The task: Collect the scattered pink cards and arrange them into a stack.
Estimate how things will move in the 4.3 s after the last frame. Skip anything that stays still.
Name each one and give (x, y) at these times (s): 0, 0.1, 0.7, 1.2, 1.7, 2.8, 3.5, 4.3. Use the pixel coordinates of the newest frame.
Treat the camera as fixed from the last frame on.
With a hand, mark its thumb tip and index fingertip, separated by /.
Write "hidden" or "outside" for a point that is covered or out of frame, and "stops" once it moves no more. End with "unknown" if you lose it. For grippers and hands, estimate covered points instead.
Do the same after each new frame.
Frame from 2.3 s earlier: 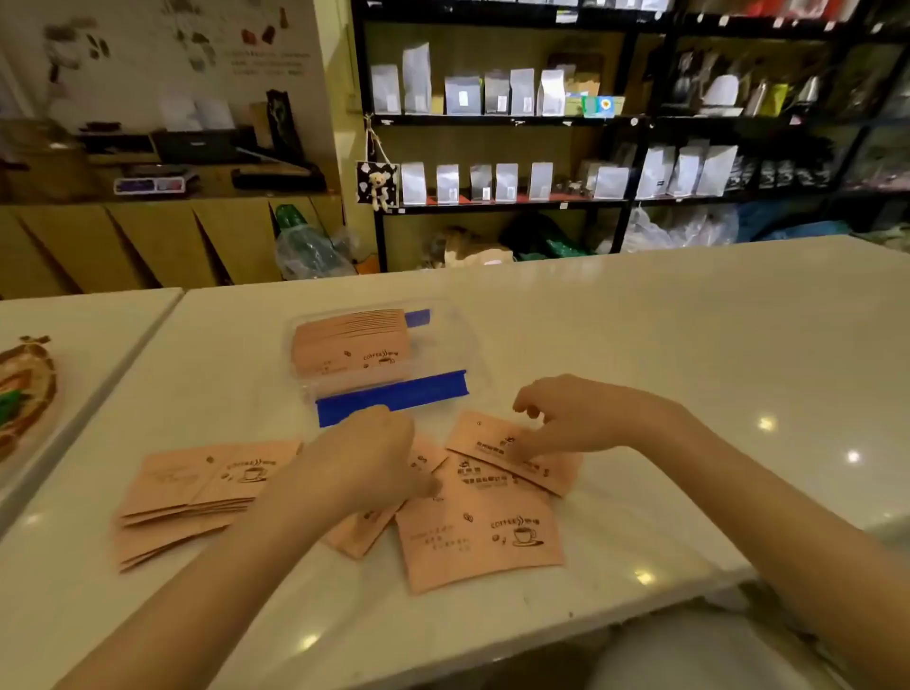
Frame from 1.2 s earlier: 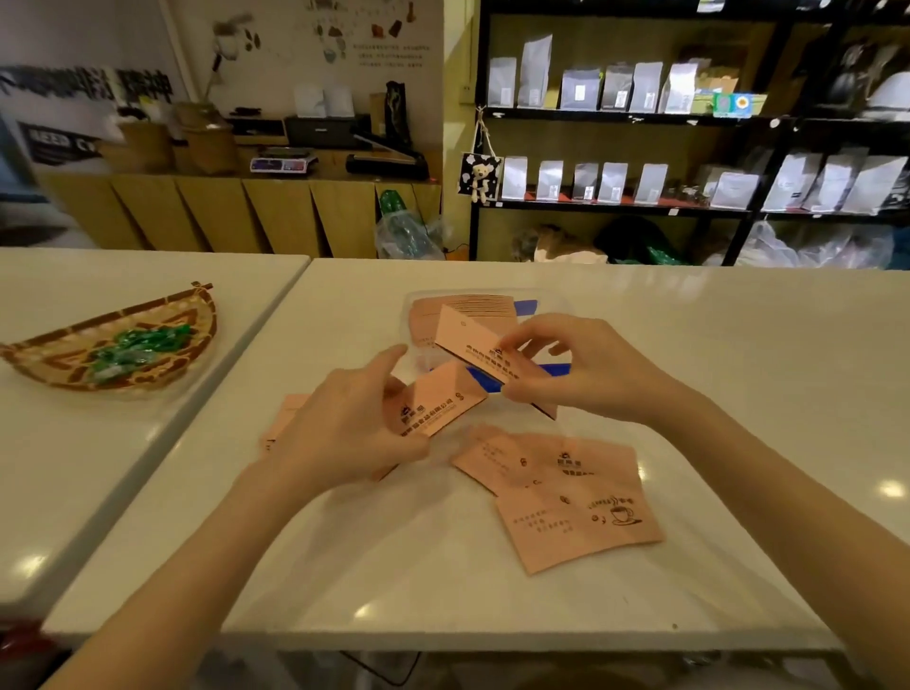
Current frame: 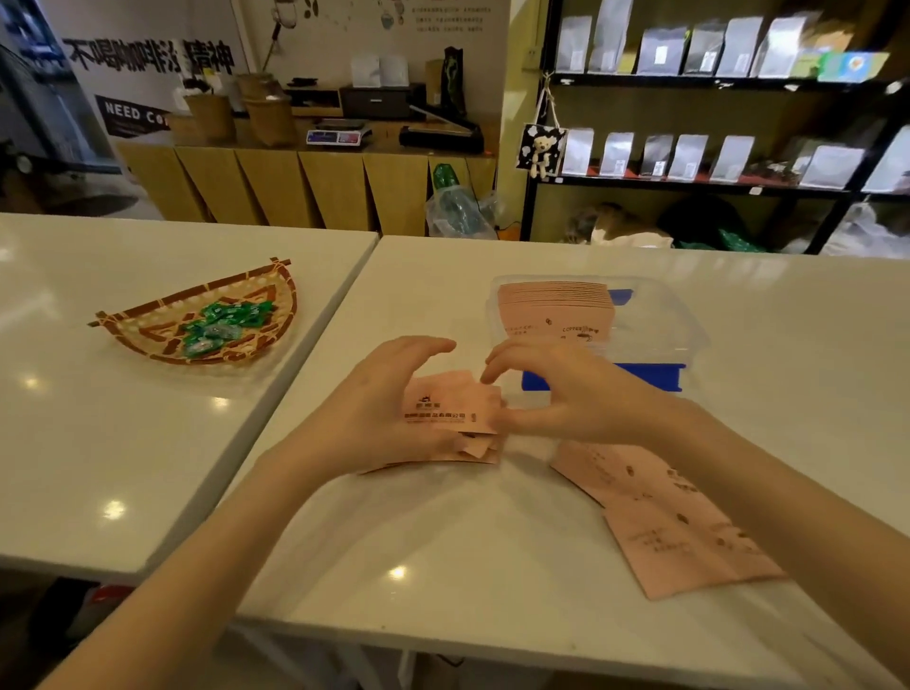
pink card: (445, 404) (465, 418) (465, 418) (465, 418) hidden hidden hidden hidden
pink card: (597, 468) (597, 468) (611, 472) (615, 471) (423, 409) hidden hidden hidden
pink card: (690, 542) (690, 542) (675, 536) (647, 418) (460, 365) (396, 402) (396, 402) hidden
pink card: (665, 474) (665, 474) (665, 474) (665, 474) (665, 474) (665, 474) (679, 476) (499, 388)
left hand: (475, 442)/(468, 339) (521, 448)/(522, 351) (597, 504)/(647, 444) (589, 486)/(618, 401) (415, 427)/(401, 304) (613, 473)/(622, 353) (667, 504)/(646, 432) (482, 424)/(472, 349)
right hand: (482, 418)/(469, 383) (522, 421)/(509, 381) (725, 580)/(667, 477) (683, 462)/(651, 391) (467, 400)/(460, 346) (620, 436)/(608, 358) (714, 517)/(697, 445) (527, 419)/(518, 349)

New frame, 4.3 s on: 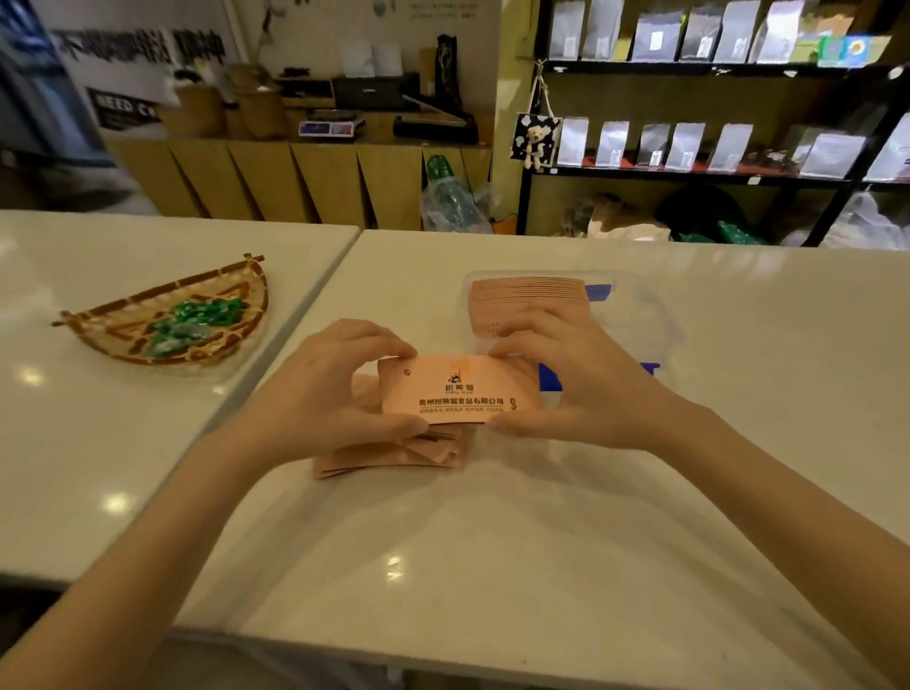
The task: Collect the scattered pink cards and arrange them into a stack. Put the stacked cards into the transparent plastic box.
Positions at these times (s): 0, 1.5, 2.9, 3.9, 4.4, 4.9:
pink card: (458, 390) (400, 415) (400, 448) (592, 476) (601, 483) (590, 474)
stack of pink cards: (394, 441) (390, 429) (394, 428) (597, 446) (607, 447) (599, 439)
left hand: (434, 429)/(430, 349) (369, 417)/(357, 381) (377, 455)/(368, 388) (560, 478)/(557, 402) (562, 494)/(547, 399) (583, 478)/(596, 398)
right hand: (484, 422)/(480, 349) (413, 421)/(412, 385) (416, 461)/(414, 403) (612, 497)/(608, 404) (624, 521)/(621, 412) (591, 502)/(615, 394)

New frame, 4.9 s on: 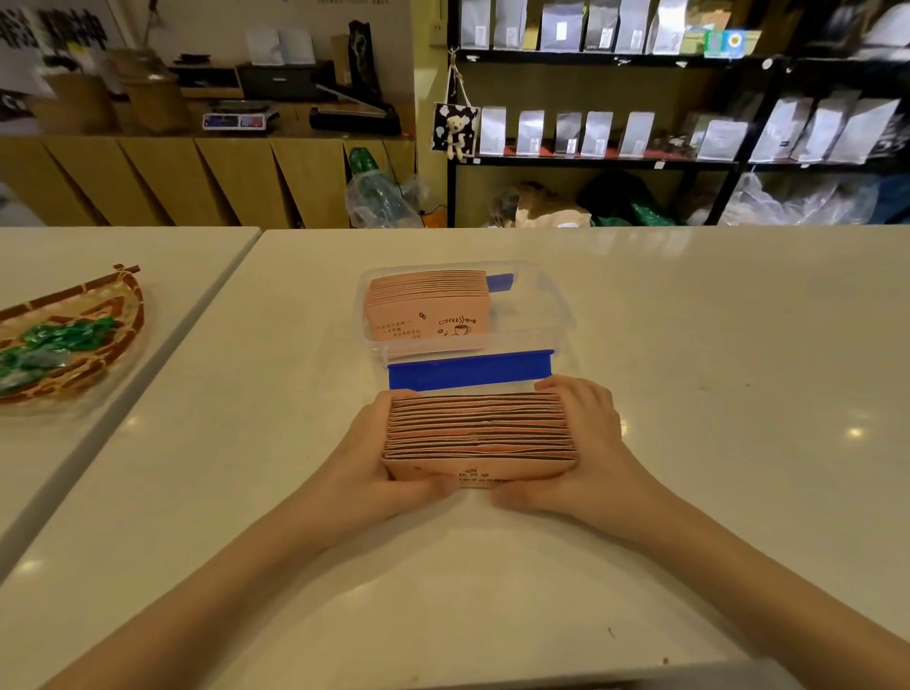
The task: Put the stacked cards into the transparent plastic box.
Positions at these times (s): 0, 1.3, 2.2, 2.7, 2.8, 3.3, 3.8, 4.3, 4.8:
pink card: (478, 472) (476, 453) (443, 267) (437, 329) (437, 334) stops
stack of pink cards: (479, 437) (477, 428) (444, 257) (437, 317) stops
left hand: (473, 476)/(475, 395) (453, 455)/(449, 398) (408, 267)/(405, 236) (400, 333)/(398, 303) (402, 340)/(399, 308) (408, 340)/(401, 307) (397, 339)/(392, 306) (400, 338)/(396, 299) (398, 336)/(389, 305)
right hand: (487, 499)/(505, 387) (513, 448)/(507, 389) (482, 257)/(491, 218) (474, 322)/(471, 301) (470, 327)/(469, 303) (471, 330)/(470, 301) (480, 331)/(475, 300) (473, 329)/(473, 296) (492, 290)/(490, 317)

